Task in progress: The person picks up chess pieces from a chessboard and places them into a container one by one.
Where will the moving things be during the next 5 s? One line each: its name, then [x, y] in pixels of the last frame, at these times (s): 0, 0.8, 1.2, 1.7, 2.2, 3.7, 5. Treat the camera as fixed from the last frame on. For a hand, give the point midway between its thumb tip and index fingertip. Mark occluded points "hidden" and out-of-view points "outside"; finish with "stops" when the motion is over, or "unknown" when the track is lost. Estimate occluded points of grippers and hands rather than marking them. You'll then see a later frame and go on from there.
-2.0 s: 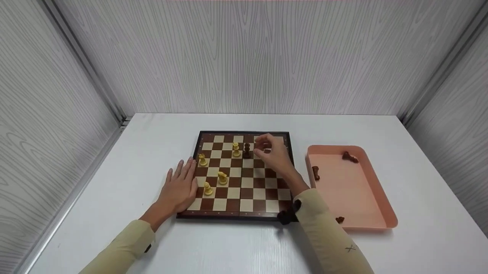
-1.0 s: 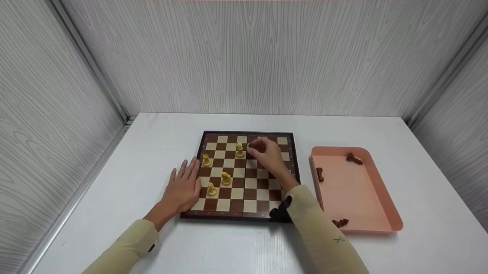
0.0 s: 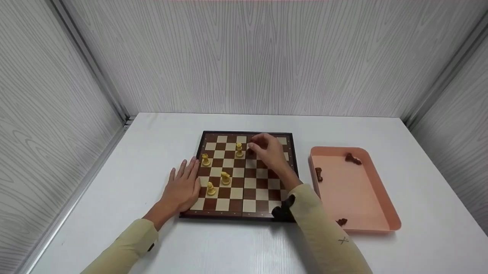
dark brown chess piece: [250, 148] [261, 148] [269, 149] [280, 151] [296, 150] [337, 151] [337, 160]
right hand: [248, 138] [257, 137] [266, 138] [278, 141] [292, 141] [334, 139] [334, 143]

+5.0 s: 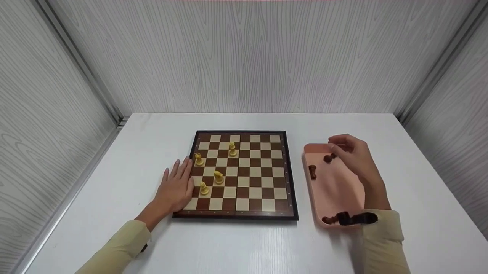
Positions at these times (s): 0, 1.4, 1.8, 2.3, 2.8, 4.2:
right hand: [326, 139] [265, 137] [251, 137] [240, 140] [230, 142] [228, 139]

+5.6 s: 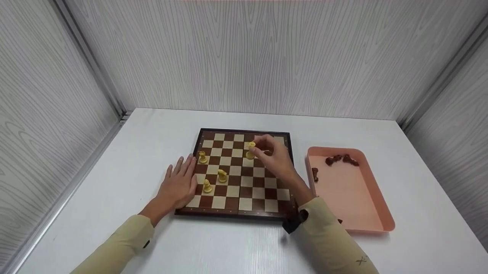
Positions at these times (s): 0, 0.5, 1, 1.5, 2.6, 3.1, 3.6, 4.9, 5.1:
cream chess queen: [251, 151] [270, 151] [292, 151] [313, 147] [332, 154] [335, 212] stops
right hand: [248, 142] [267, 144] [289, 143] [311, 140] [330, 145] [332, 146] [326, 146] [268, 143] [257, 142]

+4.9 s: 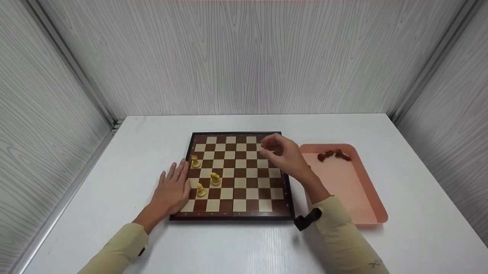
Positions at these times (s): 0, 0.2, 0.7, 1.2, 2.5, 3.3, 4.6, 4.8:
cream chess rook: [195, 161] [195, 161] [195, 161] [195, 161] [195, 161] [196, 161] [207, 156] [211, 157]
right hand: [258, 144] [247, 143] [224, 144] [208, 146] [192, 154] [191, 153] [203, 149] [207, 150]

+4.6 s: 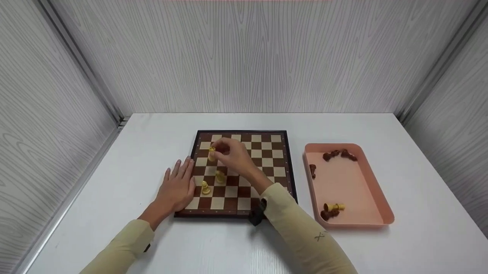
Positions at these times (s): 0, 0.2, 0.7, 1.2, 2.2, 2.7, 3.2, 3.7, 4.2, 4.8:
cream chess rook: [212, 154] [216, 155] [228, 155] [241, 156] [283, 148] [302, 143] [316, 142] [328, 145] [334, 151] [336, 157]
right hand: [208, 147] [212, 148] [223, 148] [237, 148] [281, 142] [299, 137] [315, 135] [328, 138] [333, 143] [333, 146]

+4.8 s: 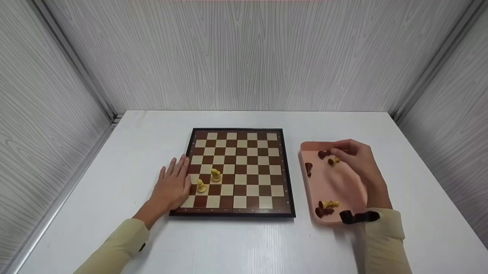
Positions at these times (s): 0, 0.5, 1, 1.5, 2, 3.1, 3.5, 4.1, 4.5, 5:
right hand: [329, 144] [323, 140] [307, 140] [288, 144] [269, 148] [229, 156] [219, 160] [211, 167] stops

